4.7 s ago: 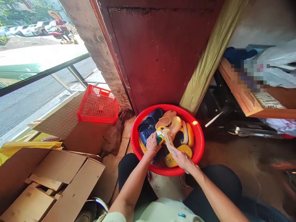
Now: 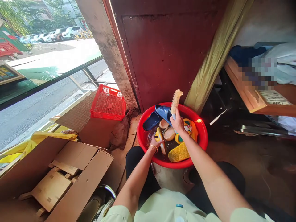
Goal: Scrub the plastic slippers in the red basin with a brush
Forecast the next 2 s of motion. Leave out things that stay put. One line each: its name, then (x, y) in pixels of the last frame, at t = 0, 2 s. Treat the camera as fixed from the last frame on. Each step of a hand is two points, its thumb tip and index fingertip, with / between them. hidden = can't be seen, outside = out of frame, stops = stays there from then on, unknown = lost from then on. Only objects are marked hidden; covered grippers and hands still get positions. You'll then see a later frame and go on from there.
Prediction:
wooden scrub brush: (176, 102) (164, 129)
navy blue slide slipper: (164, 113) (172, 122)
left hand: (163, 141)/(157, 136) (156, 136)/(156, 131)
right hand: (172, 119)/(176, 109) (170, 140)/(167, 133)

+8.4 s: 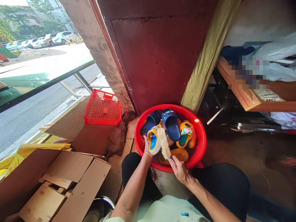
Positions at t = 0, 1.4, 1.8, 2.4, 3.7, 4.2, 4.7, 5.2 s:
wooden scrub brush: (164, 144) (163, 132) (198, 122) hidden (164, 131) (163, 130) (169, 127) (171, 121)
yellow slipper with textured sole: (178, 155) (178, 155) (178, 155) (183, 158) (160, 133) (159, 132) (158, 131) (154, 133)
yellow and white slipper with blue insole: (154, 139) (155, 143) (176, 123) (188, 125) hidden hidden hidden hidden
left hand: (148, 134)/(158, 134) (156, 141)/(164, 145) (174, 121)/(172, 120) (175, 163)/(173, 152) (164, 144)/(155, 129) (164, 144)/(155, 127) (164, 142)/(153, 128) (157, 134)/(158, 130)
right hand: (170, 158)/(167, 158) (168, 148)/(167, 147) (199, 138)/(193, 140) unknown

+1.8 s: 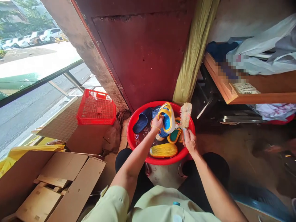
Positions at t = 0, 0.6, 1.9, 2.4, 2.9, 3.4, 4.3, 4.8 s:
wooden scrub brush: (185, 116) hidden (155, 126) (155, 125) (160, 123) (161, 116) (153, 132) (154, 131)
yellow slipper with textured sole: (163, 150) (168, 150) (149, 128) (149, 127) (148, 125) (146, 128) (142, 125) (148, 126)
yellow and white slipper with blue insole: (166, 118) (178, 120) hidden hidden hidden hidden hidden hidden
left hand: (163, 116)/(163, 116) (166, 156)/(164, 146) (155, 139)/(146, 125) (155, 138)/(146, 123) (155, 137)/(145, 124) (148, 129)/(150, 126) (141, 127)/(147, 126) (148, 128)/(152, 128)

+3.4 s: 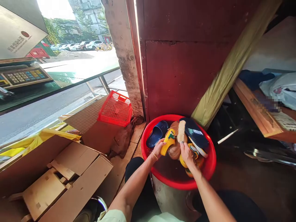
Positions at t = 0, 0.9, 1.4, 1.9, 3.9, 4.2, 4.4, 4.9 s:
wooden scrub brush: (181, 132) (171, 147) (171, 146) (172, 148) (200, 157) (186, 154) (178, 153) (181, 150)
yellow slipper with textured sole: (168, 141) (163, 137) (168, 140) (169, 140) (199, 140) (193, 142) stops
navy blue slide slipper: (157, 134) (157, 134) (157, 134) (157, 134) (157, 134) (158, 131) (159, 130) (167, 135)
left hand: (166, 143)/(167, 139) (158, 138)/(164, 139) (165, 141)/(168, 142) (165, 140)/(168, 142) (192, 143)/(189, 138) (165, 142)/(161, 134) (160, 146)/(154, 134) (171, 152)/(162, 139)
right hand: (181, 145)/(179, 148) (176, 163)/(174, 169) (171, 150)/(170, 153) (173, 156)/(172, 159) (203, 178)/(196, 181) (191, 174)/(186, 175) (183, 167)/(181, 172) (186, 167)/(183, 172)

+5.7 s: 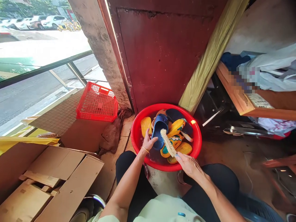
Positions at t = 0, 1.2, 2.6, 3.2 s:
wooden scrub brush: (168, 143) (164, 139) (176, 123) (170, 126)
left hand: (159, 137)/(152, 129) (158, 135)/(156, 132) (158, 140)/(158, 133) (156, 138)/(158, 135)
right hand: (178, 159)/(176, 160) (168, 151)/(168, 154) (176, 136)/(176, 139) (174, 140)/(172, 143)

